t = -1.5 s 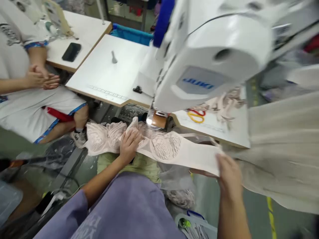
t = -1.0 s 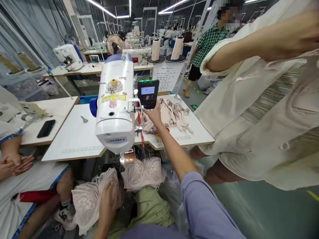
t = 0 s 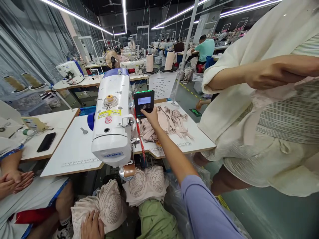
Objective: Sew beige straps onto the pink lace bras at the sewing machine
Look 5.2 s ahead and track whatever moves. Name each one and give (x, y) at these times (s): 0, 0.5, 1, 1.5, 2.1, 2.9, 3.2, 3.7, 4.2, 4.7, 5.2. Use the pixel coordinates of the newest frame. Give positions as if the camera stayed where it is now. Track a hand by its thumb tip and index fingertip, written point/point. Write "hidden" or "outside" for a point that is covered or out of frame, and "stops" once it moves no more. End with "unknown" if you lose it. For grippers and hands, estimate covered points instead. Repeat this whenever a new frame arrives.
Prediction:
pink lace bra: (100, 209) (100, 209) (100, 209) (99, 219) outside (147, 216) (147, 218) (141, 206) (139, 214) (139, 207) (138, 206)
beige strap: hidden hidden hidden hidden hidden (152, 129) (152, 139) (137, 189) (150, 187) (151, 184) (142, 187)
left hand: (100, 221)/(99, 213) (100, 221)/(99, 212) (101, 220)/(101, 212) (82, 230)/outside (139, 211)/(142, 213) (135, 202)/(136, 211) (133, 202)/(133, 192) (144, 219)/(141, 200) (136, 211)/(142, 224) (138, 211)/(144, 207) (137, 205)/(136, 202)
right hand: (142, 110)/(149, 107) (142, 111)/(149, 106) (140, 116)/(152, 104) (144, 173)/(146, 171) outside (150, 117)/(152, 120) (157, 129)/(161, 135) (140, 180)/(138, 185) (160, 160)/(157, 164) (153, 179)/(153, 183) (138, 196)/(136, 199)

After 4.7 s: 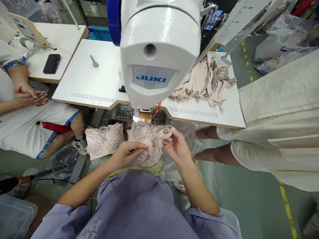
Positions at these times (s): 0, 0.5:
beige strap: (164, 133) (155, 134)
left hand: (144, 150)/(149, 149) (145, 146)/(144, 143)
right hand: (169, 130)/(165, 133) (150, 139)/(146, 141)

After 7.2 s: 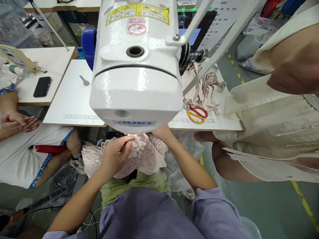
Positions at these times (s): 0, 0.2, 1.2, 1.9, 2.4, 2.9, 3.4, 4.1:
pink lace bra: (140, 155) (140, 155) (146, 167) (145, 166) (132, 168) (143, 184) (146, 187) (140, 184)
beige strap: (136, 136) (136, 136) (150, 142) (147, 147) (152, 156) hidden hidden hidden
beige strap: hidden hidden hidden hidden hidden (170, 102) (159, 166) (143, 166)
left hand: (129, 142)/(133, 138) (130, 142)/(134, 138) (144, 160)/(145, 160) (134, 176)/(125, 186) (110, 153)/(108, 154) (141, 160)/(143, 168) (136, 170)/(135, 176) (137, 166)/(135, 173)
right hand: (143, 121)/(146, 124) (142, 121)/(145, 123) (149, 140)/(151, 142) (151, 148)/(152, 145) (157, 153)/(159, 161) (174, 106)/(171, 99) (157, 153)/(155, 155) (145, 161)/(145, 166)

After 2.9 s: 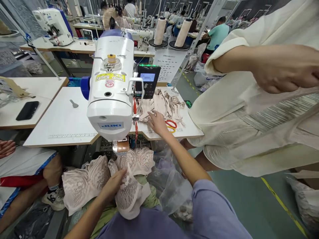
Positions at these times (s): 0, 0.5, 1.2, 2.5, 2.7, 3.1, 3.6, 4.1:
pink lace bra: (130, 191) (130, 187) (126, 189) (126, 180) (127, 174) (126, 169) (127, 170) (125, 180)
beige strap: (148, 118) (139, 166) (128, 172) (130, 158) (131, 149) (126, 150) (125, 151) (131, 157)
left hand: (127, 168)/(129, 177) (121, 172)/(120, 180) (122, 172)/(121, 180) (125, 174)/(122, 176) (124, 167)/(127, 159) (121, 155)/(125, 151) (121, 158)/(125, 155) (125, 170)/(124, 159)
right hand: (151, 121)/(148, 116) (136, 155)/(136, 158) (129, 167)/(131, 173) (126, 165)/(123, 168) (128, 152)/(126, 155) (128, 136)/(132, 138) (128, 136)/(130, 136) (129, 166)/(125, 161)

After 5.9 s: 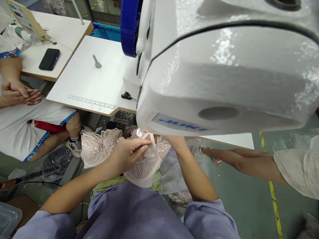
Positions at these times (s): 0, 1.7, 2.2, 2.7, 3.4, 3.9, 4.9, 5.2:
pink lace bra: (146, 164) (149, 160) (149, 159) (150, 157) (151, 153) (151, 153) (152, 154) (153, 163)
beige strap: (152, 139) (157, 140) (157, 140) (155, 137) (149, 133) (148, 134) (151, 134) (157, 136)
left hand: (146, 147)/(152, 143) (150, 138)/(141, 154) (149, 138)/(153, 144) (146, 138)/(149, 137) (136, 138)/(139, 136) (138, 141)/(141, 137) (140, 144)/(137, 140) (143, 152)/(140, 147)

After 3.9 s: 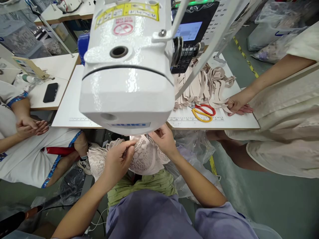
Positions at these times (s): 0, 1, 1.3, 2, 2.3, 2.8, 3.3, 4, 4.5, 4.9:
pink lace bra: (146, 156) (147, 156) (150, 165) (155, 183) (153, 185) (152, 185) (151, 185) (161, 174) (163, 171) (155, 164)
beige strap: (140, 138) (143, 138) (148, 138) (152, 161) (151, 164) (149, 163) (148, 164) (172, 163) (179, 151) hidden
left hand: (131, 147)/(135, 143) (134, 149)/(132, 147) (138, 156)/(135, 152) (149, 159)/(148, 168) (149, 160)/(147, 170) (146, 161)/(146, 170) (145, 162)/(145, 171) (142, 158)/(143, 158) (135, 160)/(132, 161) (127, 162)/(125, 161)
right hand: (149, 131)/(149, 128) (142, 141)/(149, 134) (148, 147)/(149, 144) (153, 171)/(152, 170) (152, 174)/(153, 175) (150, 172)/(151, 176) (149, 171)/(152, 174) (169, 169)/(171, 173) (184, 155)/(187, 156) (162, 68)/(192, 46)

